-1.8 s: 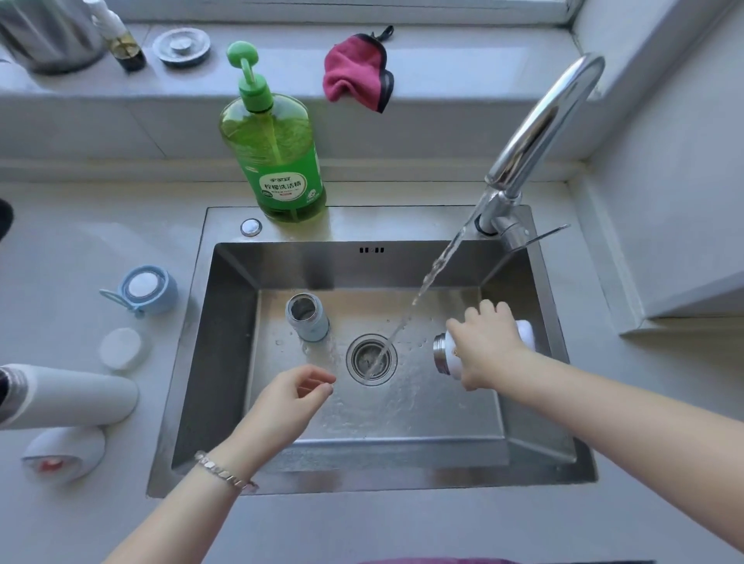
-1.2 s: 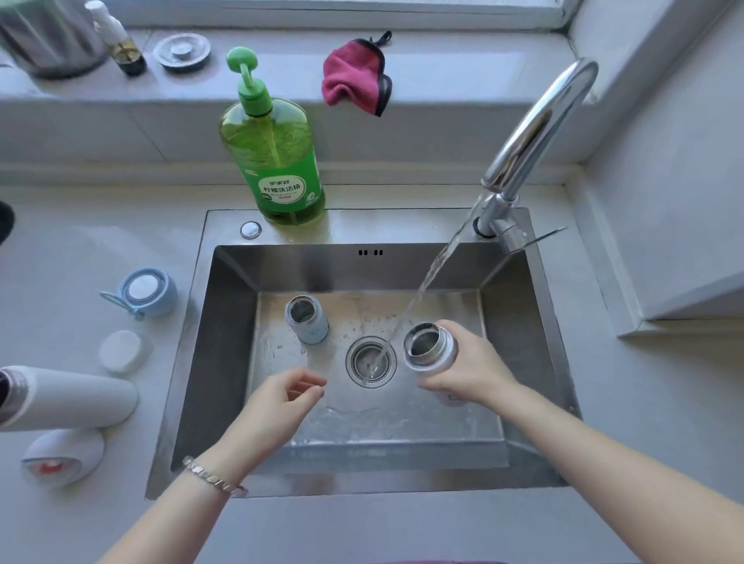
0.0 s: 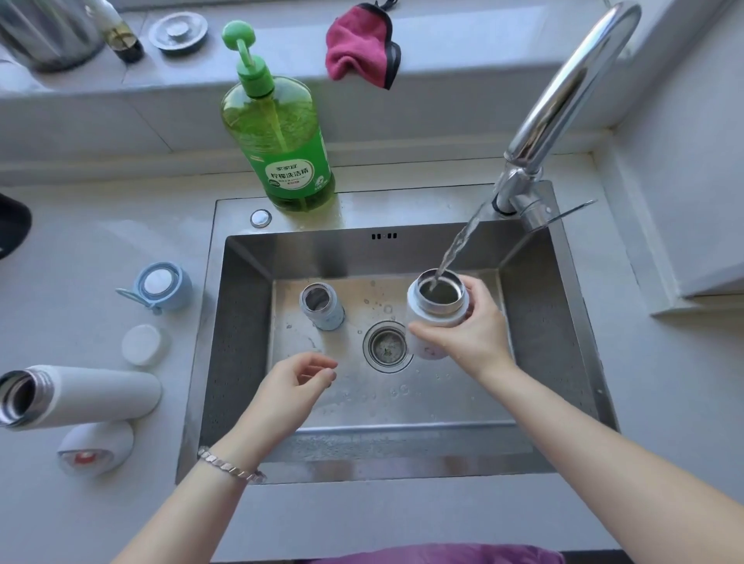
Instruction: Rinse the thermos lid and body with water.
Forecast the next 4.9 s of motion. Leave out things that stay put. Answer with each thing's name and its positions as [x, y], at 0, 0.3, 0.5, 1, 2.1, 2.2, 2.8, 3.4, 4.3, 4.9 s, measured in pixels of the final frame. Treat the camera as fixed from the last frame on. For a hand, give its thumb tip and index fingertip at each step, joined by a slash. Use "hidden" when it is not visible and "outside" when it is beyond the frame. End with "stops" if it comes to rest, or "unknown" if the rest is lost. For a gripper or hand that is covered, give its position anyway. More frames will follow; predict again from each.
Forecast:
white patterned thermos: [436, 315] [443, 310] [442, 338] [508, 355] [454, 311] [451, 311] [435, 306] [414, 319] [284, 391] [236, 350]
left hand: [329, 371]/[340, 368] [339, 369]/[348, 366] [343, 368]/[352, 365] [349, 376]/[358, 373] [462, 275]/[428, 297] [454, 271]/[415, 297] [379, 333]/[381, 304] [417, 367]/[402, 312] [286, 413]/[270, 350] [134, 415]/[125, 393]
right hand: [411, 328]/[441, 285] [417, 331]/[444, 282] [418, 364]/[440, 310] [493, 379]/[497, 355] [426, 324]/[426, 277] [425, 318]/[420, 271] [408, 336]/[438, 281] [411, 326]/[422, 291] [417, 390]/[411, 367] [216, 371]/[217, 316]

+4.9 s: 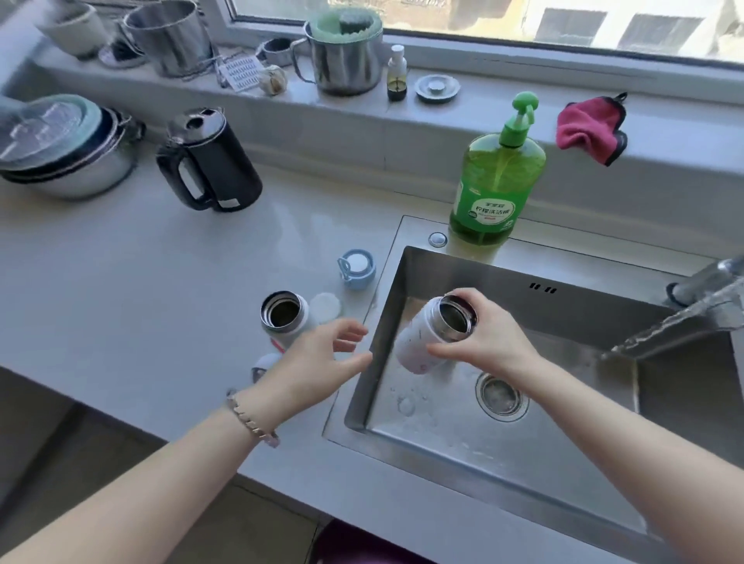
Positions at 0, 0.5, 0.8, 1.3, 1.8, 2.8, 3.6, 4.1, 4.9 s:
white patterned thermos: [432, 335] [353, 294] stops
light blue thermos: [459, 328] [459, 328] [459, 328] [462, 327] [454, 351] [659, 372] [569, 335] [615, 358] [610, 376]
left hand: [373, 353]/[373, 333] [261, 264]/[265, 259] [299, 263]/[309, 257] [477, 336]/[475, 300] [470, 360]/[467, 333] [672, 317]/[650, 325] [564, 286]/[556, 307] [625, 304]/[609, 311] [659, 342]/[625, 312]
right hand: [428, 344]/[441, 301] [339, 308]/[351, 266] [349, 322]/[376, 261] [529, 381]/[521, 371] [576, 409]/[562, 397] [725, 348]/[718, 354] [624, 304]/[602, 299] [637, 304]/[591, 312] [645, 406]/[650, 359]

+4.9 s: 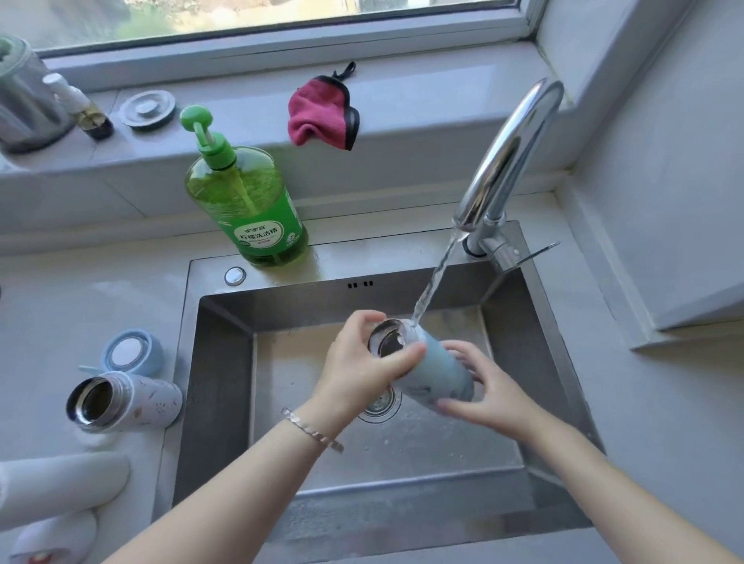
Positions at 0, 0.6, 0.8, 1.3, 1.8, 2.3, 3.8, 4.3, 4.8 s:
light blue thermos: [424, 365] [408, 352] [406, 362] [504, 389] [560, 391] [398, 381] [480, 398] [530, 384] [401, 386]
left hand: [421, 340]/[390, 315] [333, 415]/[331, 402] [311, 424]/[314, 414] [313, 446]/[316, 441] [327, 449]/[332, 443] [312, 443]/[317, 439] [315, 436]/[319, 432] [326, 443]/[331, 435] [388, 389]/[388, 389]
right hand: [430, 409]/[431, 350] [385, 386]/[405, 328] [383, 390]/[403, 335] [486, 426]/[479, 363] [540, 421]/[519, 363] [375, 408]/[395, 354] [457, 434]/[451, 377] [518, 419]/[492, 358] [378, 415]/[388, 354]

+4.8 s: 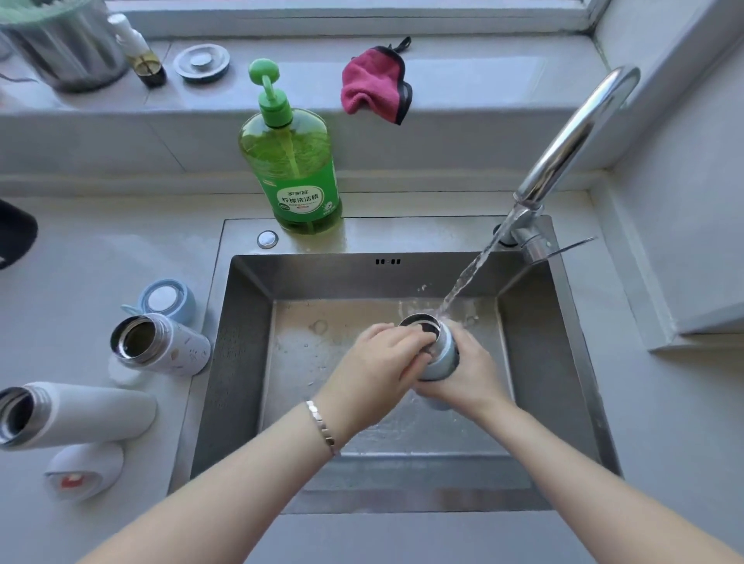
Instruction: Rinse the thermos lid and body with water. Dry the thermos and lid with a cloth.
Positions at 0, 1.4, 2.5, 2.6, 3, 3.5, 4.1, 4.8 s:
light blue thermos: [432, 355] [452, 386] [369, 308] [361, 312] [330, 334] [247, 387] [328, 347] [316, 209]
left hand: [423, 355]/[420, 356] [452, 434]/[423, 389] [360, 333]/[359, 270] [359, 334]/[360, 271] [339, 351]/[331, 276] [257, 404]/[226, 348] [259, 271]/[267, 239] [276, 154]/[266, 190]
right hand: [406, 380]/[420, 325] [425, 383]/[454, 342] [546, 243]/[574, 221] [544, 251]/[582, 219] [484, 347]/[466, 337] [390, 415]/[377, 411] [296, 371]/[306, 280] [367, 95]/[378, 78]

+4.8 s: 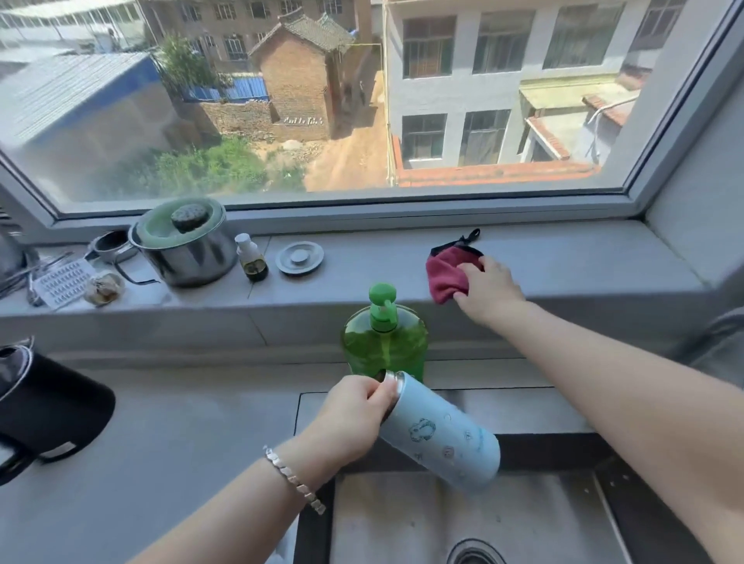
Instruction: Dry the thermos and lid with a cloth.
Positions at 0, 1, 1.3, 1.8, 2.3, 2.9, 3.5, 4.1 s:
light blue thermos: [439, 431] outside outside hidden hidden hidden hidden hidden
pink cloth with black trim: [453, 271] outside outside outside outside outside outside outside
left hand: [393, 369]/[383, 407] outside outside outside unknown
right hand: [457, 289]/[462, 271] outside outside outside outside outside outside outside

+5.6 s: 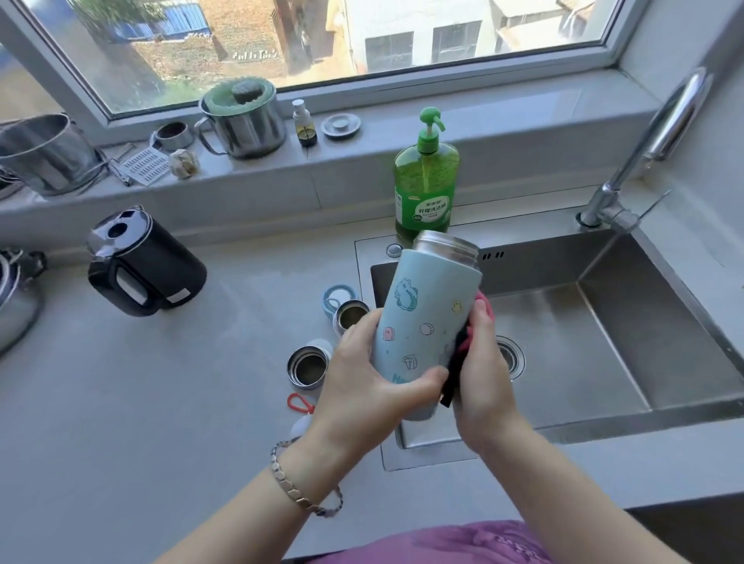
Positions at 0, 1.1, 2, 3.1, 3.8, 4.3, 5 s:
light blue thermos: [423, 322] [237, 314] stops
tall plain white thermos: [312, 369] [312, 369] [378, 364] [475, 323] [431, 339] [423, 337] [418, 359]
pink cloth with black trim: [467, 343] [400, 340] [455, 408] [545, 322] [427, 341] [461, 357] [483, 357]
left hand: [446, 376]/[424, 319] [265, 332]/[232, 321] [339, 359]/[322, 345] [408, 354]/[413, 362] [421, 342]/[417, 362] [383, 323]/[396, 324] [358, 319]/[382, 338]
right hand: [459, 297]/[432, 284] [395, 318]/[385, 318] [448, 346]/[435, 368] [507, 302]/[511, 284] [428, 312]/[404, 300] [459, 324]/[445, 330] [497, 338]/[471, 339]

